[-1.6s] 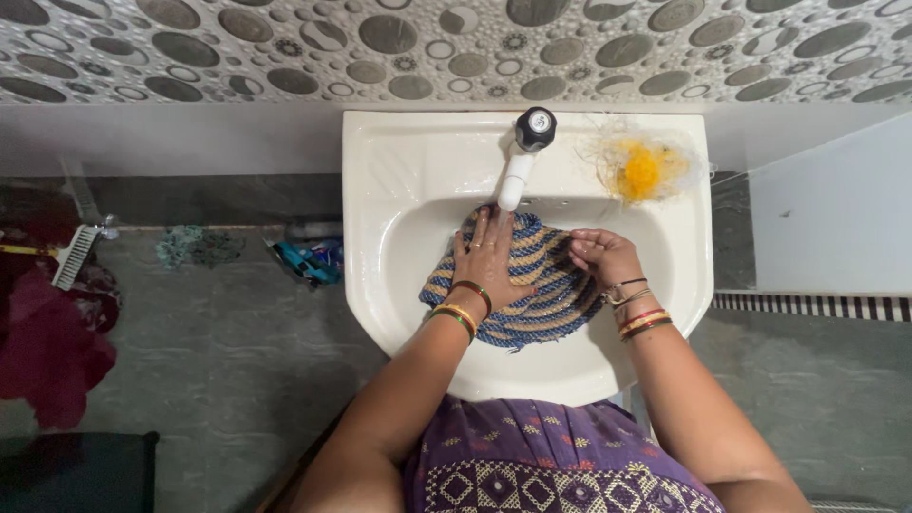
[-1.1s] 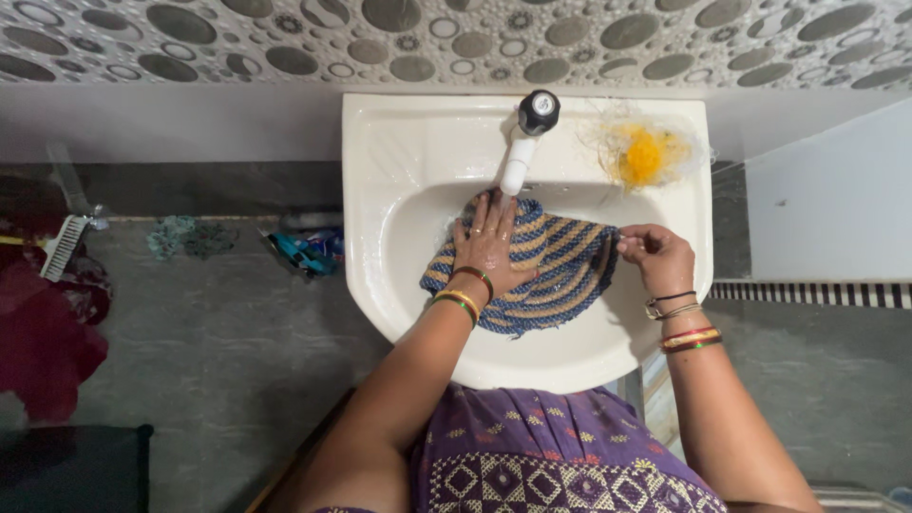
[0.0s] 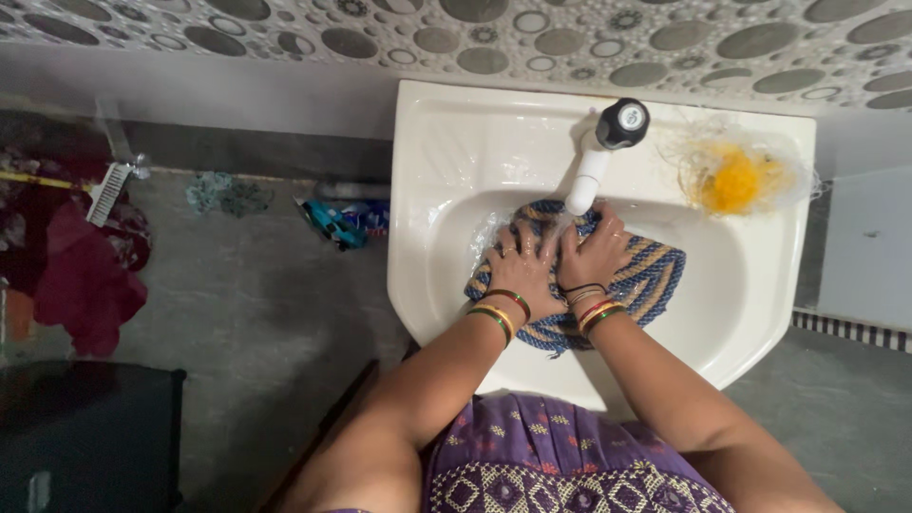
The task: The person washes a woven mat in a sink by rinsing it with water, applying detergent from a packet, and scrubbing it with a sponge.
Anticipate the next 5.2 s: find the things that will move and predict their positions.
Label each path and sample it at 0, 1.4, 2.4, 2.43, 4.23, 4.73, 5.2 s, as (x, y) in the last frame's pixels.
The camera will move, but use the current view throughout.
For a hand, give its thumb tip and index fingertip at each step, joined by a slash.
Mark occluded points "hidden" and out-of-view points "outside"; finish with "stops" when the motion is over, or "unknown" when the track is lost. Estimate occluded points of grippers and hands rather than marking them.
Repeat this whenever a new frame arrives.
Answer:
turquoise detergent pouch: (329, 224) (329, 224) (329, 224) (329, 224) (329, 224) (287, 177) (343, 287)
left hand: (563, 307)/(552, 222) (566, 306)/(549, 224) (581, 293)/(555, 214) (581, 293)/(557, 217) (344, 261)/(337, 268) (317, 216)/(316, 221) (327, 286)/(328, 298)
right hand: (569, 226)/(599, 203) (582, 220)/(596, 205) (624, 137)/(599, 109) (621, 138)/(600, 105) unknown

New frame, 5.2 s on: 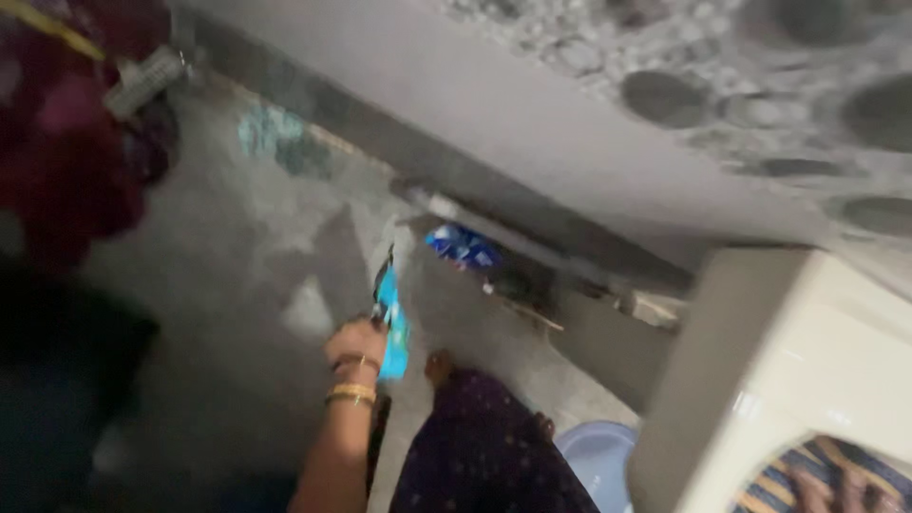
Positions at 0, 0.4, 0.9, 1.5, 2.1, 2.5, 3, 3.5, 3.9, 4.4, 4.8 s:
blue and tan striped woven mat: hidden (649, 403) (691, 443) (691, 443) (691, 443) (691, 443) (691, 443) (725, 458) (731, 462) stops
turquoise detergent pouch: (390, 322) (295, 330) outside outside outside outside outside outside outside outside outside
left hand: (379, 320)/(370, 329) (279, 410)/(240, 444) outside outside outside outside outside outside/(677, 510) outside/(681, 508) outside outside

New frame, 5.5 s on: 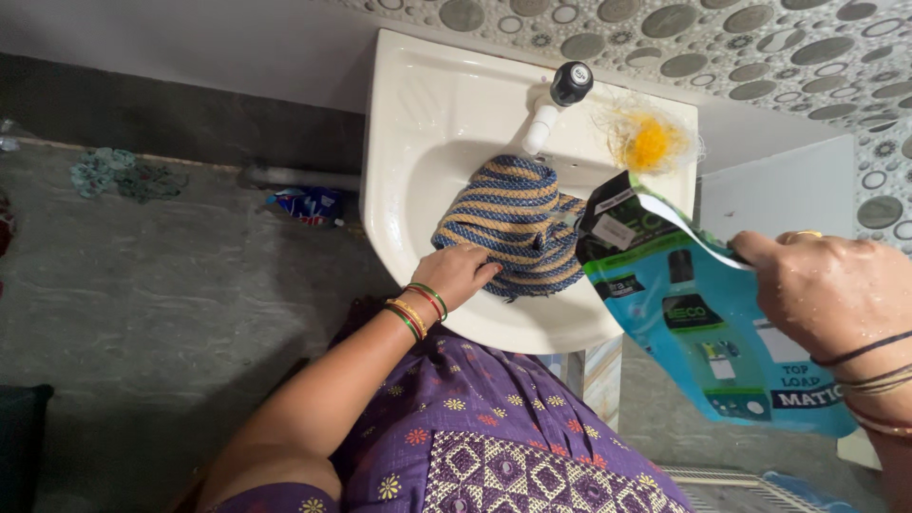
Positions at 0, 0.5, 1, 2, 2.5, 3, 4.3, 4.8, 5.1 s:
blue and tan striped woven mat: (517, 231) (521, 229) (527, 229) (534, 230) (560, 247) stops
turquoise detergent pouch: (694, 306) (725, 351) (726, 292) (703, 370) (699, 318) (669, 309) (657, 301) (617, 260) (484, 230)
left hand: (497, 266)/(480, 267) (497, 269)/(478, 269) (497, 272)/(479, 271) (489, 260)/(479, 257) (508, 214)/(518, 194) (600, 199)/(604, 194) (570, 199)/(562, 195) (484, 196)/(496, 181) (387, 230)/(380, 177)
right hand: (764, 267)/(756, 263) (784, 304)/(768, 295) (793, 244)/(783, 240) (767, 338)/(748, 323) (801, 328)/(789, 313) (768, 339)/(765, 323) (734, 309)/(739, 292) (677, 255)/(678, 249) (578, 217)/(564, 202)

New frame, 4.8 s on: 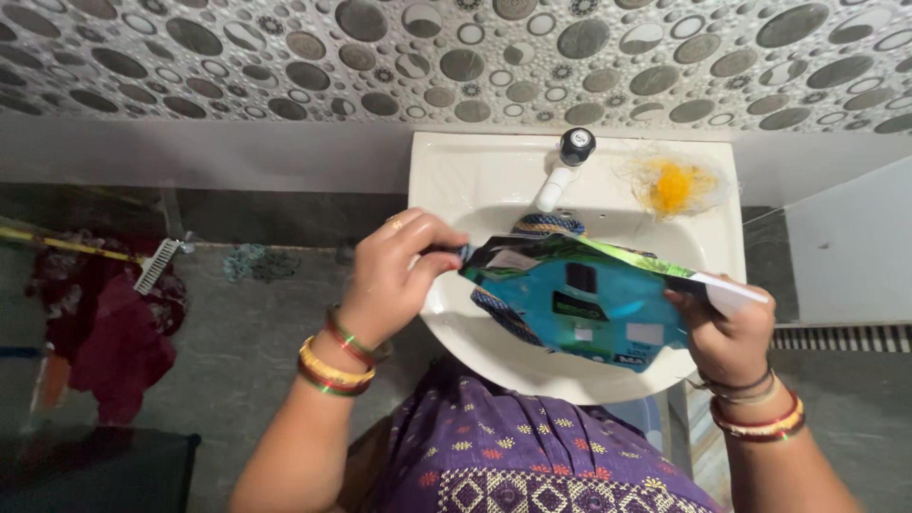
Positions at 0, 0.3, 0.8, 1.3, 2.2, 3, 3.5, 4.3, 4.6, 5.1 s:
blue and tan striped woven mat: (539, 278) (539, 278) (547, 273) (600, 298) (549, 301) (568, 305) (584, 310) (573, 308) (571, 310) (565, 303)
turquoise detergent pouch: (584, 299) (474, 284) (257, 287) (338, 325) (350, 314) stops
left hand: (446, 256)/(452, 244) (355, 287)/(341, 252) (219, 278)/(195, 284) (318, 343)/(320, 346) (479, 299)/(477, 277) (581, 334)/(576, 283) (609, 315)/(593, 255) (535, 325)/(516, 261) (523, 298)/(512, 259) (553, 332)/(532, 263)
right hand: (671, 292)/(671, 285) (559, 265)/(543, 254) (513, 268)/(524, 243) (586, 292)/(606, 266) (542, 258)/(565, 254) (584, 285)/(590, 259) (602, 268)/(603, 263) (522, 297)/(530, 265) (522, 287)/(526, 259) (605, 300)/(611, 280)

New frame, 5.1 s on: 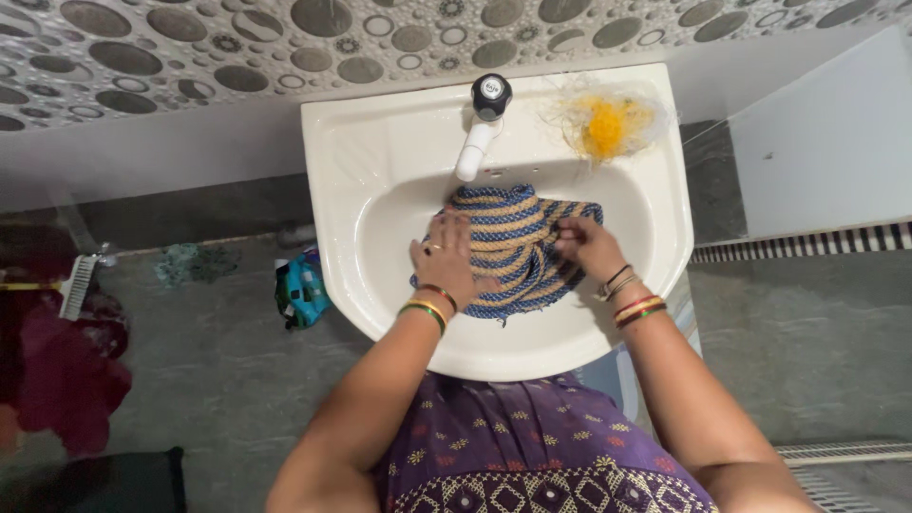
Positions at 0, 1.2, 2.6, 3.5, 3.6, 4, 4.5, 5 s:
blue and tan striped woven mat: (509, 252) (533, 246) (515, 249) (493, 252) (493, 253) (501, 250) (503, 256) (508, 255)
left hand: (497, 288)/(466, 216) (492, 255)/(457, 207) (494, 264)/(497, 227) (476, 307)/(465, 241) (479, 304)/(469, 242) (476, 283)/(478, 239) (498, 323)/(480, 261) (487, 305)/(479, 243)
right hand: (553, 240)/(559, 216) (468, 301)/(477, 239) (563, 237)/(564, 203) (479, 257)/(478, 236) (478, 247)/(480, 233) (480, 258)/(490, 227) (484, 264)/(486, 229) (507, 282)/(501, 259)

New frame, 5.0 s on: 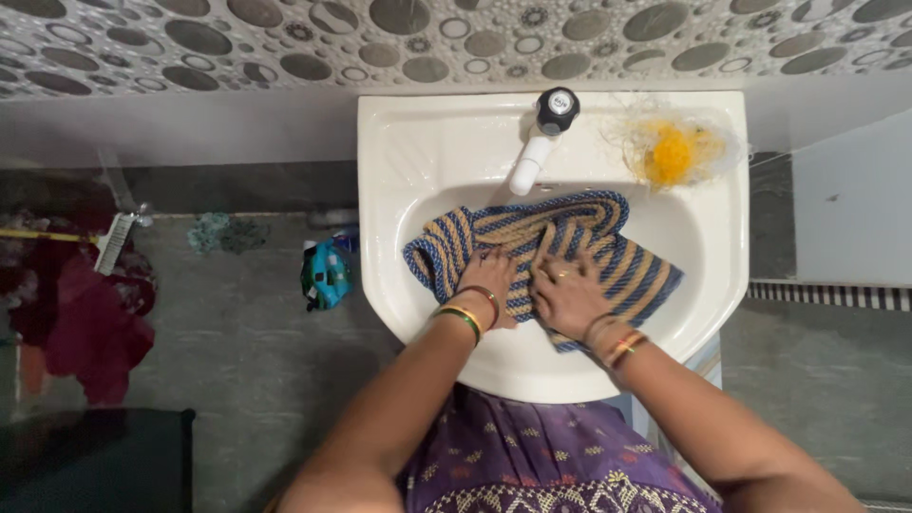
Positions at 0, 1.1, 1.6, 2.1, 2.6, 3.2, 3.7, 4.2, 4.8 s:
blue and tan striped woven mat: (542, 265) (512, 265) (529, 258) (528, 253) (524, 255) (531, 252) (523, 251) (529, 250) (524, 256)
yellow mesh scrubber: (671, 154) (671, 154) (671, 154) (671, 154) (671, 154) (704, 125) (548, 252) (565, 245) (514, 269)
left hand: (514, 313)/(512, 250) (444, 302)/(438, 224) (505, 321)/(502, 269) (509, 327)/(491, 261) (506, 338)/(495, 270) (443, 282)/(438, 251) (428, 275)/(417, 250) (420, 277)/(414, 261) (420, 281)/(416, 264)
right hand: (538, 293)/(535, 268) (606, 221)/(612, 193) (579, 246)/(589, 195) (522, 283)/(525, 238) (514, 308)/(509, 263) (696, 147)/(708, 124) (515, 277)/(523, 235) (543, 267)/(538, 240) (504, 287)/(503, 259)

